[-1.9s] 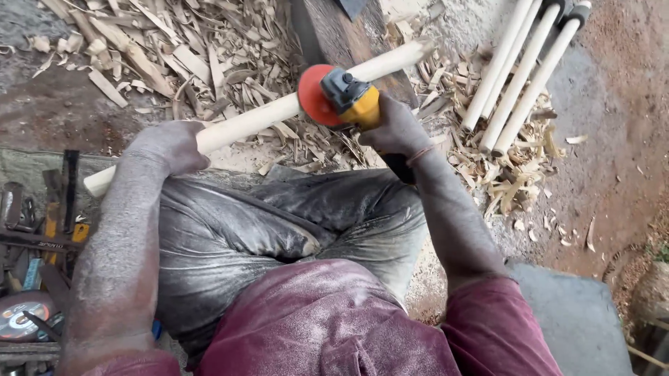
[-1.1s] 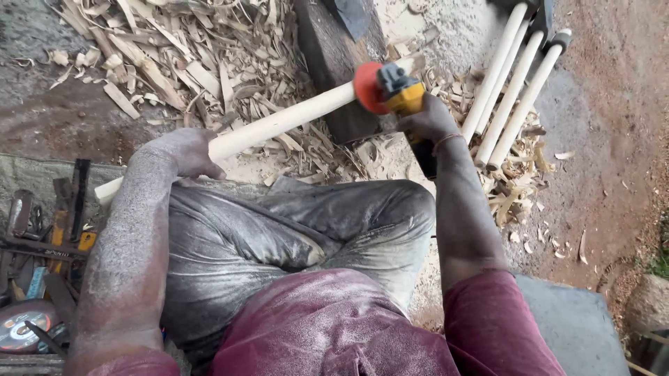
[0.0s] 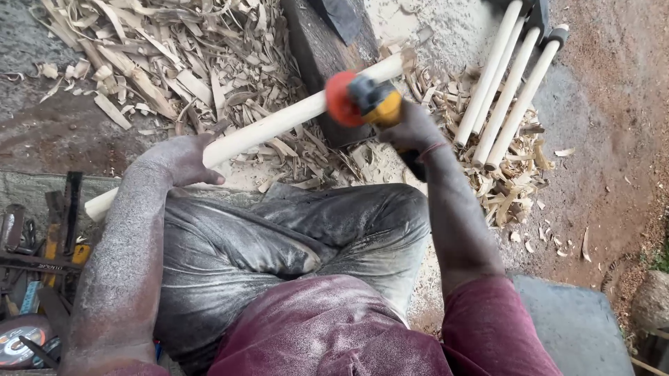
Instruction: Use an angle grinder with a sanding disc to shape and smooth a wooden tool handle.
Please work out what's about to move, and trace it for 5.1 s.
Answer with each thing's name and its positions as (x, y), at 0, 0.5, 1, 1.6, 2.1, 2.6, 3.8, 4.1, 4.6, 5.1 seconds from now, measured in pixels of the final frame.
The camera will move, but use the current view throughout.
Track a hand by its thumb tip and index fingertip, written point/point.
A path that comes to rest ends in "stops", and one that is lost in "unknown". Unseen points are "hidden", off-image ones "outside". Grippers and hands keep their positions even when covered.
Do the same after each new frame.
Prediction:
pale wooden tool handle: (252, 134) (250, 135) (252, 138) (250, 143) (245, 148) (246, 142) (249, 144) (246, 147) (243, 145) (238, 147)
yellow angle grinder with orange disc: (383, 110) (404, 102) (374, 118) (396, 114) (354, 128) (336, 133) (352, 131) (367, 125) (379, 121) (387, 119)
left hand: (222, 186)/(210, 146) (218, 183)/(216, 152) (216, 181)/(215, 148) (230, 179)/(229, 126) (222, 184)/(225, 129) (209, 174)/(211, 157) (220, 183)/(212, 161) (225, 186)/(228, 140) (227, 180)/(219, 148) (226, 182)/(221, 154)
right hand: (383, 138)/(391, 112) (394, 128)/(404, 105) (374, 150)/(379, 115) (385, 139)/(389, 116) (351, 154)/(358, 123) (338, 158)/(347, 133) (352, 161)/(359, 124) (369, 157)/(380, 125) (374, 152)/(381, 117) (381, 147)/(389, 117)

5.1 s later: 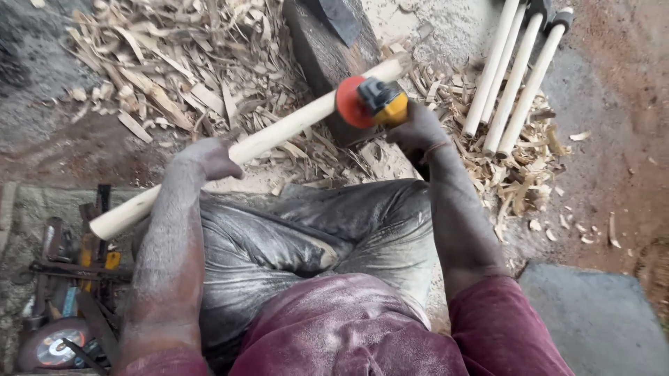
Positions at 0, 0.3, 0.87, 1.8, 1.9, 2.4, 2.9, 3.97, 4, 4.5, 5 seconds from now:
pale wooden tool handle: (251, 146) (254, 144) (249, 148) (247, 147) (248, 150) (246, 153) (246, 152) (243, 152) (244, 151) (240, 154) (239, 158)
yellow angle grinder with orange disc: (392, 111) (341, 137) (341, 138) (389, 109) (387, 112) (396, 110) (384, 119) (360, 122) (369, 118) (359, 130) (365, 126)
left hand: (241, 179)/(236, 154) (245, 183)/(231, 161) (243, 181)/(237, 149) (248, 178)/(242, 141) (246, 181)/(239, 136) (250, 186)/(237, 136) (250, 182)/(234, 163) (249, 178)/(237, 147) (249, 178)/(236, 155) (247, 180)/(237, 133) (250, 180)/(239, 157)
right hand: (387, 139)/(395, 109) (347, 166)/(350, 128) (346, 166)/(350, 130) (384, 138)/(391, 115) (383, 140)/(387, 110) (388, 137)/(397, 111) (384, 148)/(389, 111) (367, 152)/(372, 117) (371, 148)/(377, 115) (365, 159)/(366, 125) (370, 155)/(374, 123)

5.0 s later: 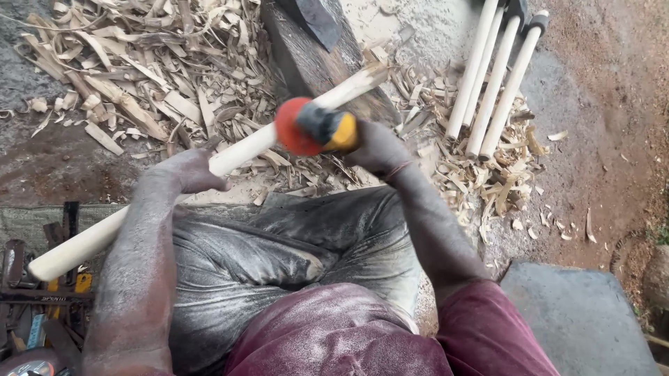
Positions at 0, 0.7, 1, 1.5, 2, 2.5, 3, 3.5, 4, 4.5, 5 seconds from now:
yellow angle grinder with orange disc: (342, 132) (325, 134) (329, 129) (348, 117) (332, 125) (310, 134) (315, 140) (327, 133) (347, 120) (357, 112) (322, 130)
left hand: (226, 190)/(214, 167) (222, 190)/(208, 139) (217, 195)/(209, 173) (219, 189)/(211, 168) (216, 193)/(208, 163) (213, 194)/(210, 169) (222, 186)/(212, 151) (223, 190)/(211, 158) (220, 194)/(212, 159) (224, 188)/(215, 162) (222, 190)/(212, 149)
right hand: (348, 160)/(350, 128) (330, 162)/(329, 128) (338, 157)/(337, 117) (350, 147)/(349, 115) (339, 155)/(332, 117) (317, 163)/(311, 127) (325, 169)/(326, 134) (335, 160)/(333, 119) (351, 150)/(353, 117) (358, 144)/(354, 111) (328, 161)/(324, 125)

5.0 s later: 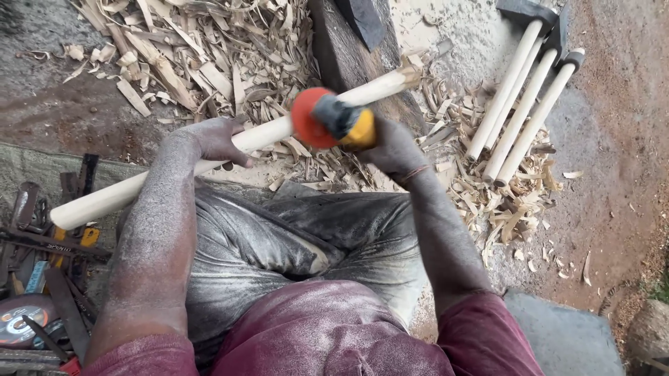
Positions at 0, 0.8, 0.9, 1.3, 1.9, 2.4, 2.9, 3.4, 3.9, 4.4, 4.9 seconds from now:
pale wooden tool handle: (239, 144) (256, 142) (251, 140) (278, 126) (288, 131) (287, 130) (286, 130) (285, 131) (285, 131) (279, 129) (279, 131)
yellow angle grinder with orange disc: (358, 129) (456, 183) (455, 178) (424, 162) (344, 151) (343, 149) (353, 140) (367, 131) (376, 127) stops
left hand: (248, 172)/(243, 131) (269, 157)/(254, 134) (260, 158)/(245, 134) (242, 166)/(245, 125) (246, 157)/(242, 143) (247, 161)/(245, 138) (254, 168)/(250, 139) (258, 169)/(254, 126) (261, 166)/(257, 124) (267, 169)/(255, 131) (254, 169)/(251, 139)
right hand: (358, 161)/(360, 125) (459, 190)/(443, 175) (457, 186)/(441, 171) (420, 176)/(416, 157) (349, 178)/(354, 144) (348, 176)/(352, 137) (356, 168)/(359, 135) (367, 157)/(370, 126) (376, 154)/(379, 120) (374, 156)/(377, 119) (372, 158)/(376, 121)

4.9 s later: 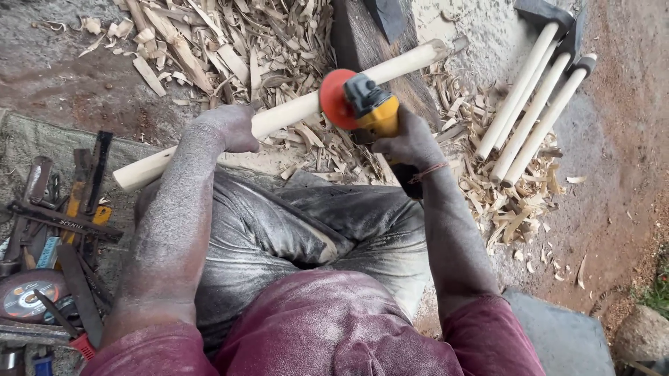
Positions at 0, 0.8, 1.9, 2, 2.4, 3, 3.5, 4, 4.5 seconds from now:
pale wooden tool handle: (280, 115) (284, 111) (279, 114) (278, 112) (276, 115) (273, 113) (271, 109) (276, 113) (299, 117)
yellow angle grinder with orange disc: (379, 118) (340, 134) (340, 139) (347, 133) (354, 131) (341, 133) (343, 131) (467, 162) (461, 193)
left hand: (251, 153)/(250, 121) (246, 156)/(260, 106) (248, 157)/(245, 129) (246, 155)/(250, 120) (254, 157)/(245, 128) (246, 159)/(252, 110) (248, 155)/(245, 115) (280, 136)/(274, 118) (307, 127)/(300, 109)
right hand: (375, 151)/(382, 113) (344, 164)/(348, 124) (346, 167)/(350, 130) (348, 165)/(352, 127) (356, 161)/(362, 124) (343, 156)/(348, 121) (342, 157)/(350, 120) (464, 169)/(454, 153) (468, 196)/(450, 178)

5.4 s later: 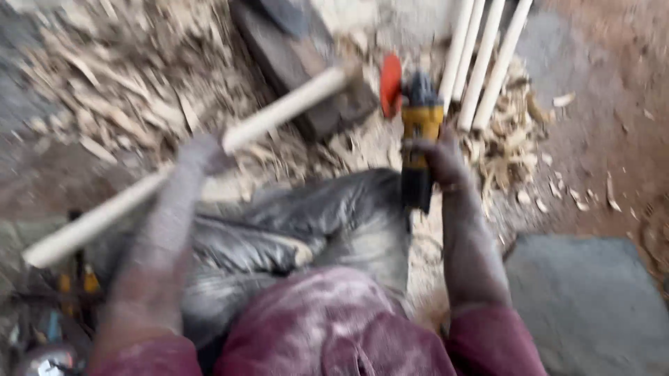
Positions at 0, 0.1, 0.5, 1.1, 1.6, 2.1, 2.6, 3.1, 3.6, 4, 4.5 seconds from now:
pale wooden tool handle: (197, 160) (188, 171) (179, 171) (181, 176) (177, 176) (177, 175) (171, 178) (166, 179) (170, 181) stops
yellow angle grinder with orange disc: (420, 127) (413, 124) (351, 110) (350, 101) (367, 94) (366, 91) (349, 96) (323, 112) (318, 122) (346, 101) (359, 93)
left hand: (232, 164)/(227, 139) (232, 166)/(217, 148) (226, 172)/(210, 154) (216, 176)/(212, 156) (225, 179)/(207, 153) (221, 176)/(213, 155) (222, 174)/(208, 151) (214, 173)/(210, 145) (221, 173)/(210, 149) (220, 177)/(209, 152) (226, 181)/(215, 152)
right hand: (409, 142)/(413, 121) (401, 143)/(406, 116) (351, 138)/(361, 102) (351, 128)/(364, 99) (365, 121)/(380, 90) (362, 119)/(372, 91) (342, 124)/(357, 93) (324, 142)/(330, 101) (320, 146)/(324, 106) (350, 127)/(361, 100) (357, 121)/(366, 91)

